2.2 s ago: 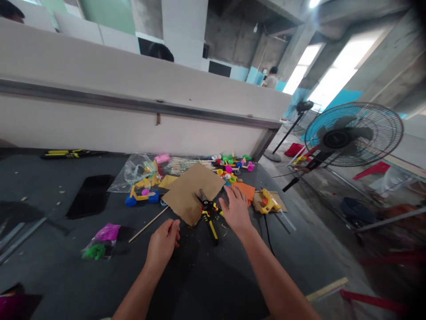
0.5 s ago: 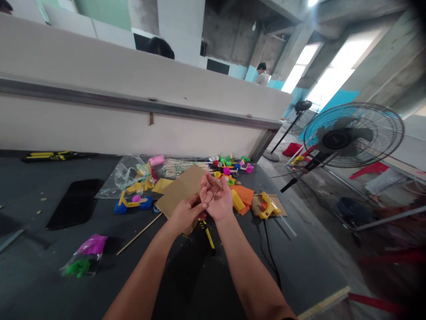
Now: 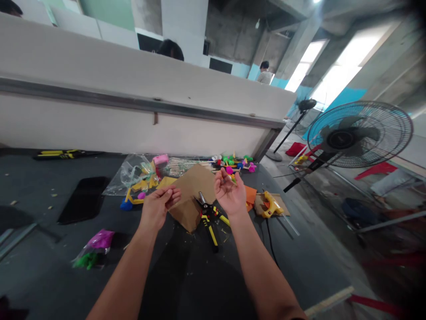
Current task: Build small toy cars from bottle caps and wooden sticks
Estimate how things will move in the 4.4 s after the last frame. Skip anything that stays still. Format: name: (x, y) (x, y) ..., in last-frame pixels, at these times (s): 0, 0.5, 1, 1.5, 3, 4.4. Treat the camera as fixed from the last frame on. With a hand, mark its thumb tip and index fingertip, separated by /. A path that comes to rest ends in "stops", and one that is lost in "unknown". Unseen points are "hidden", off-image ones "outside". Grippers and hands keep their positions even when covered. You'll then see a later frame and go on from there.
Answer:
left hand: (174, 191)/(176, 187) (197, 189)/(200, 184) (189, 189)/(202, 182) (187, 196)/(192, 192) (191, 210)/(196, 209) (195, 214)/(195, 197)
right hand: (235, 173)/(224, 170) (200, 191)/(197, 182) (192, 201)/(190, 184) (220, 184)/(214, 186) (198, 216)/(207, 196) (207, 195)/(207, 202)

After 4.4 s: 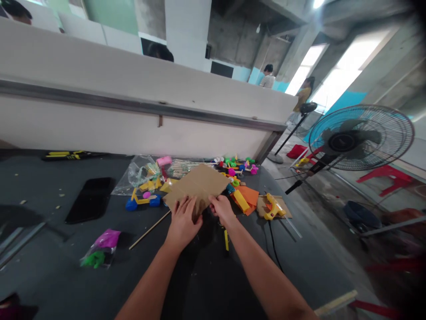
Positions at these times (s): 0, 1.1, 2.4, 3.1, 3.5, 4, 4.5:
brown cardboard sheet: (197, 188) (197, 188) (203, 188) (205, 185) stops
yellow and black snips: (224, 229) (226, 222) (211, 231) (213, 229) (213, 228) (211, 228) (211, 225)
left hand: (198, 215)/(198, 198) (198, 213)/(197, 200) (187, 202)/(174, 193) (191, 204)/(190, 208) (192, 204)/(190, 207) (192, 206)/(190, 208) (194, 206)/(191, 212)
right hand: (209, 196)/(209, 203) (223, 228)/(234, 209) (209, 238)/(202, 223) (207, 235)/(201, 221) stops

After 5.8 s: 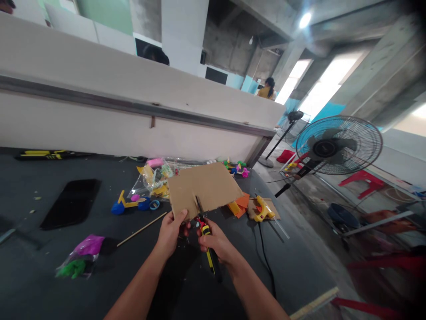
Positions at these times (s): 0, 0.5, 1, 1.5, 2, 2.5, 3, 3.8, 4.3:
brown cardboard sheet: (204, 189) (180, 180) (183, 180) (181, 181) (179, 181) (177, 182) (194, 187) (198, 188) (197, 186)
left hand: (189, 210)/(187, 217) (180, 206)/(179, 212) (181, 206)/(180, 211) (180, 205)/(179, 211) (178, 205)/(177, 211) (175, 205)/(173, 210) (184, 211)/(180, 220) (186, 212)/(182, 220) (184, 211)/(179, 217)
right hand: (200, 242)/(195, 227) (205, 241)/(208, 215) (217, 225)/(213, 217) (219, 217)/(217, 209) (213, 245)/(216, 230) (207, 251)/(201, 244) (201, 244)/(196, 237) stops

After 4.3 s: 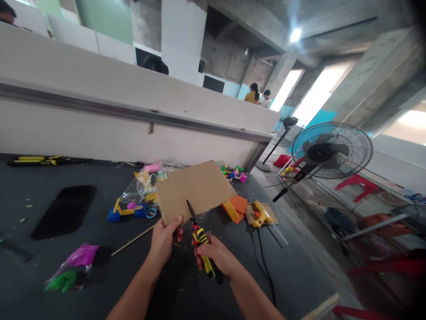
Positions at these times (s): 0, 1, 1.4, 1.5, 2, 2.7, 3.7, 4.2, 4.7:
brown cardboard sheet: (195, 191) (196, 190) (199, 194) (197, 198) (174, 187) (208, 203) (231, 180) (182, 162) (179, 172)
yellow and black snips: (201, 237) (202, 235) (202, 237) (200, 240) (212, 246) (201, 248) stops
clear plastic bag with small parts: (140, 187) (140, 187) (140, 187) (140, 187) (140, 187) (140, 187) (138, 175) (140, 156) (142, 138)
left hand: (182, 217)/(177, 224) (184, 217)/(178, 232) (181, 213)/(181, 211) (180, 213)/(178, 209) (155, 207)/(156, 205) (175, 209)/(181, 214) (160, 168)/(163, 165) unknown
right hand: (199, 251)/(194, 244) (199, 247)/(195, 239) (198, 253)/(198, 245) (197, 254)/(197, 247) (215, 264)/(215, 249) (226, 203)/(228, 206) (237, 188)/(237, 190) (189, 164)/(186, 169) (140, 196)/(142, 194)

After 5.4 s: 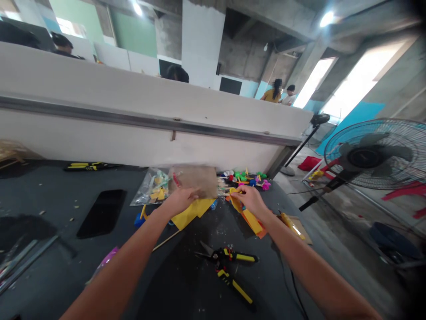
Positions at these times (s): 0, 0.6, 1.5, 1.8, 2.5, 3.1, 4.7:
clear plastic bag with small parts: (154, 187) (154, 187) (158, 182) (162, 180) (161, 182) (156, 185) (154, 183)
yellow paper strip: (192, 212) (192, 212) (192, 212) (192, 212) (192, 212) (190, 214) (227, 168)
left hand: (195, 194)/(201, 188) (199, 183)/(190, 176) (195, 173)/(196, 163) (191, 168)/(193, 160) (189, 166)/(190, 159) (200, 171)/(194, 164) (192, 175)/(194, 176)
right hand: (232, 193)/(234, 195) (218, 176)/(221, 178) (191, 156)/(189, 156) unknown

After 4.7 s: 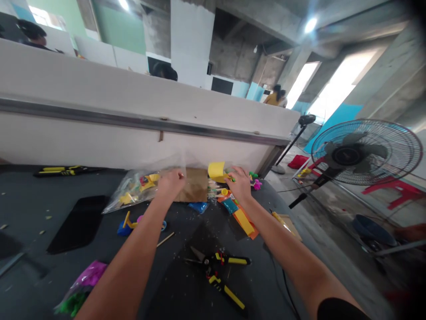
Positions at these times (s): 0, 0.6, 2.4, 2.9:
brown cardboard sheet: (189, 185) (189, 185) (172, 158) (173, 158)
clear plastic bag with small parts: (140, 188) (128, 189) (169, 155) (172, 153)
yellow paper strip: (217, 171) (184, 184) hidden hidden
bundle of wrapped wooden sticks: (214, 189) hidden (193, 186) (182, 185)
left hand: (182, 178)/(184, 179) (174, 168)/(176, 168) (154, 161)/(160, 157) (157, 160)/(162, 157)
right hand: (226, 178)/(227, 178) (185, 204)/(184, 189) (156, 186)/(155, 185) (185, 182)/(185, 175)

